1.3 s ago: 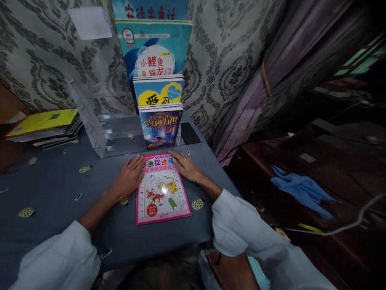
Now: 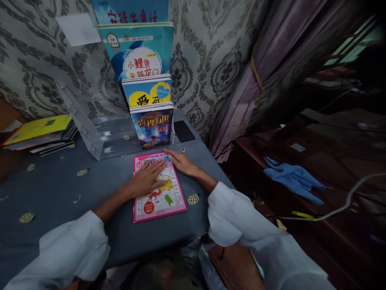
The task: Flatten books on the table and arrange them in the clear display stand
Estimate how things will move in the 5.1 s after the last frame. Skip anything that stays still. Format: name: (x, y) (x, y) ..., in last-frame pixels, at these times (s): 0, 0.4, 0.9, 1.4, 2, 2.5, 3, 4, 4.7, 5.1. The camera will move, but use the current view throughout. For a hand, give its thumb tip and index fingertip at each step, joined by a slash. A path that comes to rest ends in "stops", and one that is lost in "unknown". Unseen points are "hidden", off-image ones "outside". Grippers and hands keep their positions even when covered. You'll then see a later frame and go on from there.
pink picture book with fox and tiger: (157, 185) (157, 185) (157, 185) (157, 185) (157, 185) (157, 185) (157, 185) (145, 189) (109, 181) (111, 177)
left hand: (165, 182)/(167, 165) (153, 178)/(149, 160) (162, 210)/(170, 181) (183, 247)/(197, 211) (163, 216)/(160, 188) (164, 209)/(157, 187) (159, 201)/(153, 181) (129, 160)/(136, 163) (98, 161)/(101, 150) (104, 174)/(101, 162)
right hand: (167, 156)/(161, 151) (166, 158)/(159, 153) (166, 159)/(159, 153) (165, 160)/(159, 154) (165, 163)/(159, 156) (140, 179)/(135, 172) (159, 176)/(163, 161) (154, 186)/(156, 170) (126, 180)/(137, 147) (139, 173)/(140, 155)

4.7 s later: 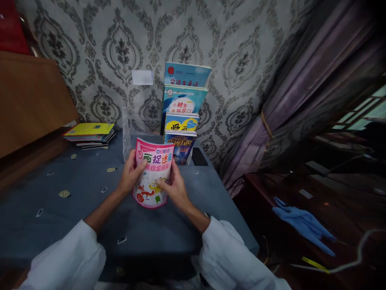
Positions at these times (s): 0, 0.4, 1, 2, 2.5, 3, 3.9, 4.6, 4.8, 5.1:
pink picture book with fox and tiger: (153, 173) (150, 173) (144, 164) (129, 72) (138, 85) (139, 81) (143, 91) stops
left hand: (146, 159)/(145, 153) (140, 171)/(136, 162) (128, 167)/(124, 166) unknown
right hand: (155, 180)/(166, 158) (164, 178)/(166, 165) (161, 168)/(157, 167) (157, 78)/(151, 75) (160, 88)/(155, 86) (161, 75)/(158, 65) (157, 177)/(148, 176) (154, 180)/(149, 184) stops

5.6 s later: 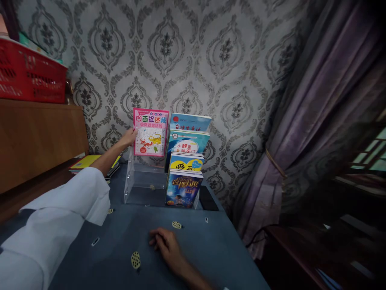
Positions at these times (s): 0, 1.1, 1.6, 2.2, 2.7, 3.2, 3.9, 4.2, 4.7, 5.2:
yellow math workbook: (93, 162) (93, 162) (93, 162) (98, 160) (100, 166) (98, 169) (93, 186) (87, 200) (89, 223) (137, 240)
left hand: (137, 131)/(138, 134) (125, 141)/(126, 136) (111, 173)/(110, 166) (112, 170)/(110, 166) (100, 180)/(103, 180) (97, 181)/(104, 171) (80, 208)/(94, 193) (70, 223)/(89, 205) (73, 253)/(94, 232) (151, 283)/(159, 263)

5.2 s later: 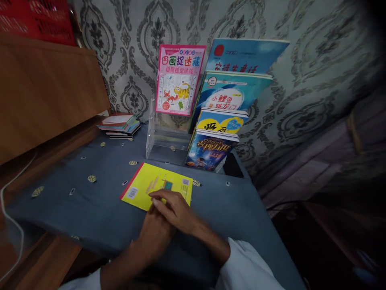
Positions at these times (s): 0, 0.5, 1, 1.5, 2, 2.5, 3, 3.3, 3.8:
yellow math workbook: (159, 188) (168, 195) stops
left hand: (171, 218)/(178, 207) (158, 212)/(163, 193) (155, 188)/(156, 173) (156, 187)/(155, 172) (169, 189)/(169, 176) (172, 189)/(172, 176) (170, 186)/(171, 176) (170, 186)/(171, 176) (169, 187)/(170, 182)
right hand: (152, 200)/(146, 198) (164, 203)/(161, 191) (157, 195)/(154, 184) (180, 187)/(181, 176) (180, 187)/(181, 176) (180, 187)/(184, 176) (185, 209)/(191, 193) (188, 229)/(187, 210) (189, 235)/(186, 217)

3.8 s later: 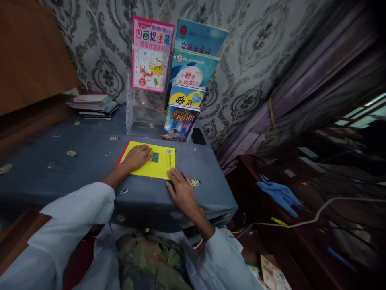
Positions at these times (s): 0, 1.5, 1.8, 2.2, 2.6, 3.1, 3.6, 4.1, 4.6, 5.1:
left hand: (151, 154)/(151, 152) (153, 170)/(150, 172) (144, 156)/(134, 168) (141, 129)/(141, 143) (133, 137)/(132, 141) (135, 149)/(137, 147) (138, 144)/(140, 142) stops
right hand: (168, 182)/(165, 172) (171, 180)/(169, 175) (168, 171)/(168, 165) (166, 149)/(169, 140) (165, 149)/(167, 150) (162, 155)/(165, 157) (164, 153)/(165, 154) (147, 152)/(139, 146) (155, 151)/(153, 145) (161, 151)/(159, 145)

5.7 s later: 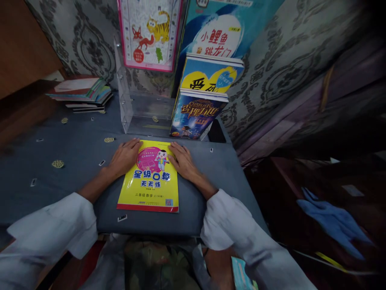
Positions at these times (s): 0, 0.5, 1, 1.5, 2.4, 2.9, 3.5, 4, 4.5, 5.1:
left hand: (137, 150)/(144, 144) (145, 151)/(150, 145) (163, 153)/(167, 147) (170, 154)/(175, 147) (169, 154)/(174, 148) (169, 154)/(174, 148) (167, 147)/(171, 143) (169, 149)/(172, 142) (171, 151)/(176, 143) (167, 198)/(176, 185)
right hand: (168, 156)/(165, 147) (168, 155)/(166, 147) (173, 150)/(169, 141) (177, 145)/(172, 137) (176, 163)/(168, 153) (169, 197)/(166, 176) (170, 202)/(165, 184) (169, 200)/(164, 183) (168, 200)/(166, 179) (182, 186)/(177, 168)

